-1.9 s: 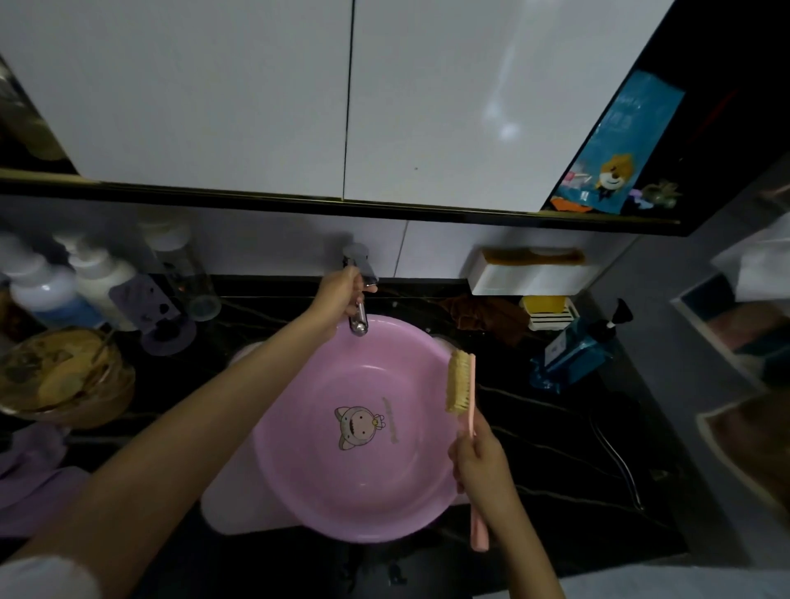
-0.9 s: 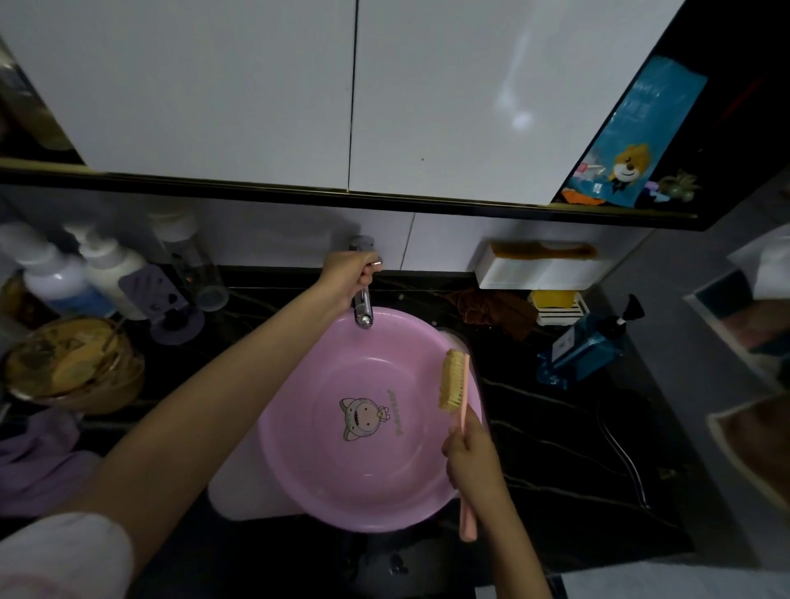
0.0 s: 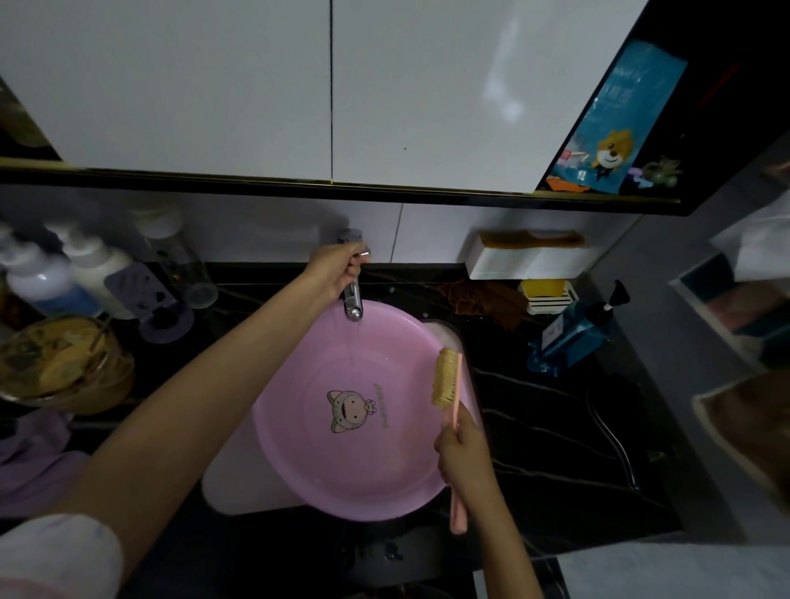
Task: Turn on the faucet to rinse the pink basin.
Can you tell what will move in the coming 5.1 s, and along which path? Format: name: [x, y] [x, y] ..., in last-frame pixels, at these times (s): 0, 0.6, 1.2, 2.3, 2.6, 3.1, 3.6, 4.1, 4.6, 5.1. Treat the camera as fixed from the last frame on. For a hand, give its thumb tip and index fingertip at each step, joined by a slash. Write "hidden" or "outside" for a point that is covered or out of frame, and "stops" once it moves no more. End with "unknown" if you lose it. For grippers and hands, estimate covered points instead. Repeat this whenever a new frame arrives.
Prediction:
pink plastic basin: [363, 411] [359, 409] [358, 407] [359, 407] [362, 405] [370, 401] [353, 397] [325, 397] stops
peach-handled scrub brush: [454, 417] [449, 415] [447, 420] [465, 432] [463, 416] [437, 401] [425, 377] [390, 400] [391, 422] [368, 332]
left hand: [364, 247]/[365, 249] [364, 250]/[366, 253] [335, 316]/[341, 310] [373, 338]/[387, 339] [370, 316]/[377, 341] [280, 397]/[261, 355] [268, 372]/[263, 351] [245, 346]/[250, 308] [240, 342]/[244, 281] [245, 337]/[259, 277]
right hand: [442, 430]/[433, 401] [439, 424]/[429, 403] [438, 434]/[426, 410] [456, 433]/[459, 407] [463, 418]/[457, 392] [443, 401]/[445, 403] [428, 374]/[423, 375] [393, 399]/[386, 395] [396, 422]/[387, 428] [382, 328]/[355, 314]

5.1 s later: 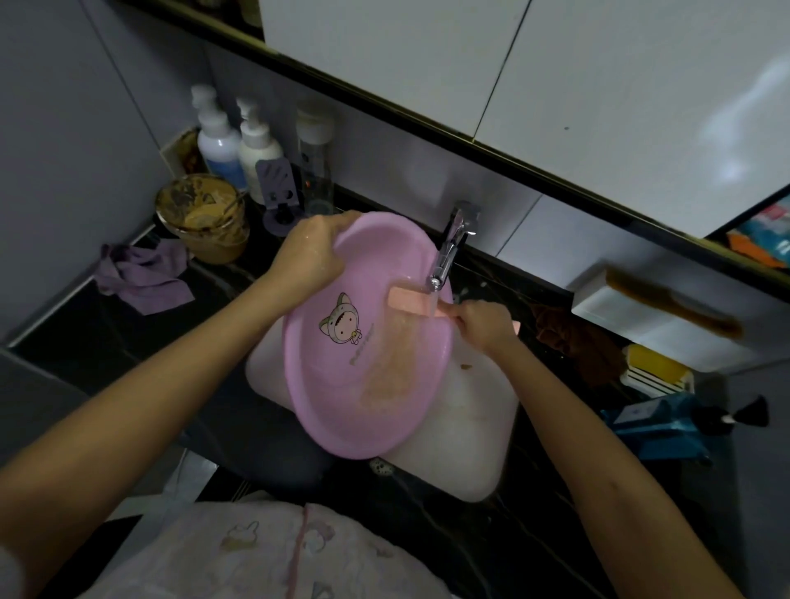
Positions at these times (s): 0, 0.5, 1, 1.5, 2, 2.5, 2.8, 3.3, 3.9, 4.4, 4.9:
pink plastic basin: [368, 335] [369, 337] [370, 336] [370, 337] [370, 337] [372, 337] [371, 337] [369, 339] [360, 350] [422, 392] [466, 396]
peach-handled scrub brush: [438, 309] [446, 343] [401, 424] [342, 412] [435, 407] [443, 310] [449, 336] [414, 420] [431, 404] [572, 378] [608, 320]
left hand: [330, 252]/[366, 206] [330, 253]/[365, 208] [332, 254]/[364, 207] [328, 253]/[364, 213] [329, 254]/[363, 213] [330, 254]/[364, 213] [330, 253]/[362, 210] [326, 256]/[360, 215] [309, 268]/[342, 229] [333, 343]/[348, 331] [377, 372]/[377, 373]
right hand: [454, 312]/[435, 286] [453, 342]/[447, 341] [406, 422]/[396, 413] [350, 419]/[333, 396] [438, 408]/[434, 414] [454, 327]/[438, 298] [460, 346]/[442, 322] [420, 435]/[416, 411] [427, 421]/[436, 420] [539, 405]/[540, 397] [562, 363]/[556, 351]

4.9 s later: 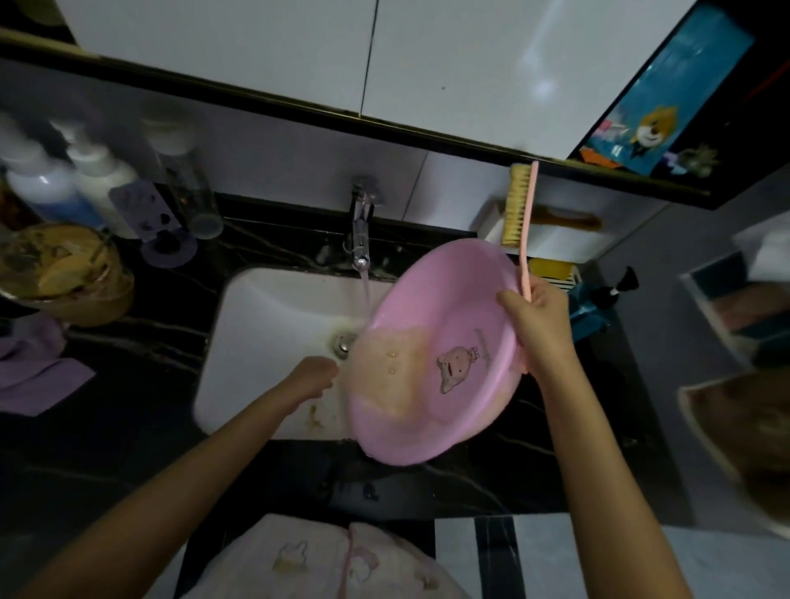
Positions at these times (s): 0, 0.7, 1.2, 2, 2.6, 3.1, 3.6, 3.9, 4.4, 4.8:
pink plastic basin: [434, 353] [436, 338] [404, 351] [427, 321] [420, 318] [415, 317] [417, 317] stops
peach-handled scrub brush: [523, 247] [448, 240] [537, 309] [523, 291] [518, 289] [513, 292] [511, 292] [476, 283] [488, 259] [508, 293]
left hand: [337, 366]/[336, 367] [358, 351]/[365, 342] [374, 369]/[371, 336] unknown
right hand: [499, 294]/[493, 287] [470, 286]/[457, 234] [495, 331]/[500, 311] [495, 320]/[498, 297] [488, 319]/[492, 296] [483, 320]/[490, 294] [484, 320]/[490, 289] [479, 300]/[491, 281] [484, 289]/[483, 268] [488, 316]/[499, 301]

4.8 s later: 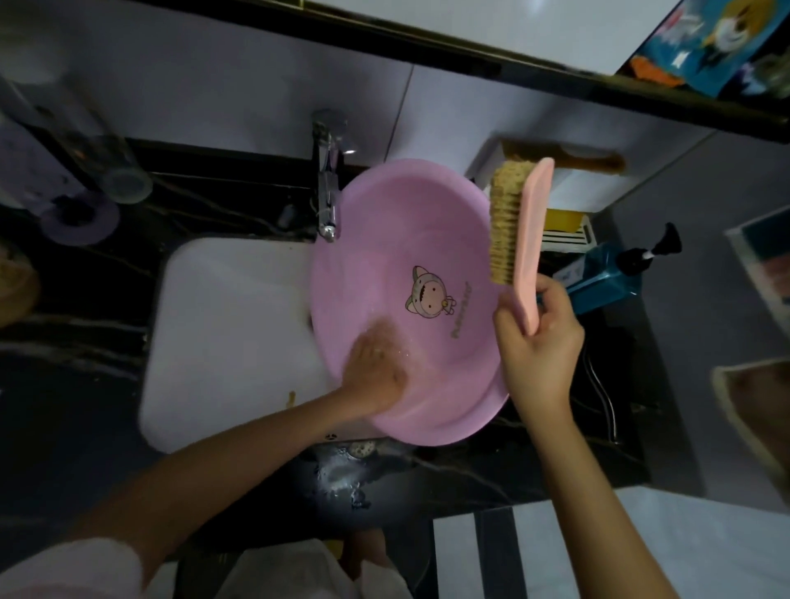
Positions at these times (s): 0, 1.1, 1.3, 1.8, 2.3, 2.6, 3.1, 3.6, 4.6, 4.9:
peach-handled scrub brush: [523, 269] [514, 295] [508, 272] [498, 242] [498, 295] [494, 299] [487, 304] [480, 306] [472, 220] [485, 254]
left hand: [401, 362]/[393, 321] [396, 385]/[408, 357] [336, 351]/[327, 307] [316, 310]/[308, 260] [407, 356]/[389, 317] [369, 310]/[364, 276] [362, 316]/[360, 279] [361, 327]/[378, 301] [314, 281]/[319, 265] [339, 290]/[317, 250]
right hand: [498, 300]/[511, 279] [496, 322]/[508, 313] [509, 299]/[521, 294] [508, 268]/[535, 256] [500, 314]/[519, 317] [494, 316]/[515, 317] [488, 326]/[513, 322] [485, 328]/[508, 321] [495, 233]/[511, 215] [490, 278]/[502, 276]

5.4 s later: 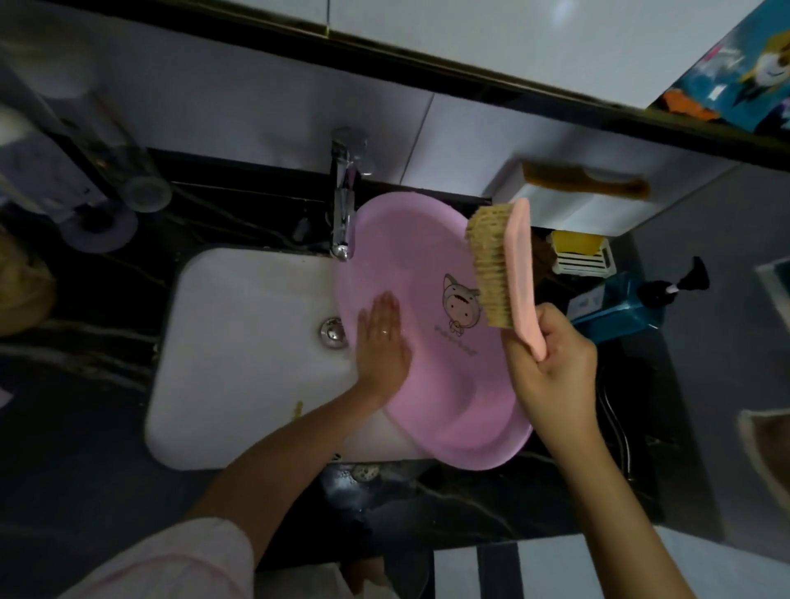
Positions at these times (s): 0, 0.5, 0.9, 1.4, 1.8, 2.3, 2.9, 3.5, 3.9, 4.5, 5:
peach-handled scrub brush: [517, 299] [555, 306] [546, 330] [545, 342] [513, 306] [556, 286] [542, 331] [543, 337] [545, 341] [532, 274] [550, 281]
left hand: [406, 345]/[394, 308] [376, 319]/[365, 285] [377, 351]/[378, 310] [382, 388]/[382, 346] [339, 334]/[326, 282] [341, 262]/[347, 235] [366, 337]/[366, 291] [379, 390]/[376, 351] [362, 329]/[370, 285] [354, 371]/[320, 329] [341, 310]/[323, 256]
right hand: [500, 328]/[510, 337] [512, 332]/[514, 351] [513, 351]/[516, 372] [512, 358]/[509, 371] [514, 322]/[529, 319] [525, 315]/[537, 347] [508, 357]/[507, 388] [510, 363]/[504, 390] [507, 367]/[503, 394] [533, 295]/[536, 311] [528, 304]/[539, 270]

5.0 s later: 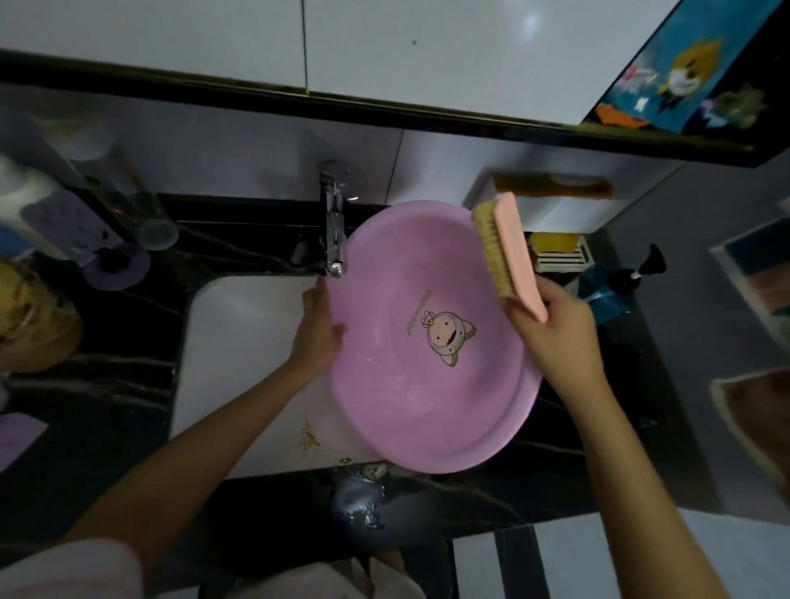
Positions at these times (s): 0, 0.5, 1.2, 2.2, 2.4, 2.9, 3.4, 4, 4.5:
pink plastic basin: [433, 336] [413, 327] [412, 328] [433, 332] [441, 332] [427, 327] [410, 337] [411, 338] [418, 388]
peach-handled scrub brush: [521, 277] [507, 324] [506, 327] [487, 220] [517, 266] [537, 295] [548, 388] [520, 400] [588, 338]
left hand: [341, 324]/[320, 275] [406, 381]/[389, 343] [424, 382]/[397, 352] [333, 324]/[320, 289] [338, 312]/[325, 276] [432, 389]/[414, 352] [376, 356]/[361, 319] [362, 378]/[373, 348] [337, 360]/[328, 335]
right hand: [504, 299]/[511, 268] [482, 331]/[498, 310] [485, 330]/[504, 312] [486, 233]/[482, 240] [491, 285]/[487, 283] [485, 310]/[488, 312] [485, 359]/[499, 353] [474, 382]/[494, 373] [532, 341]/[529, 338]

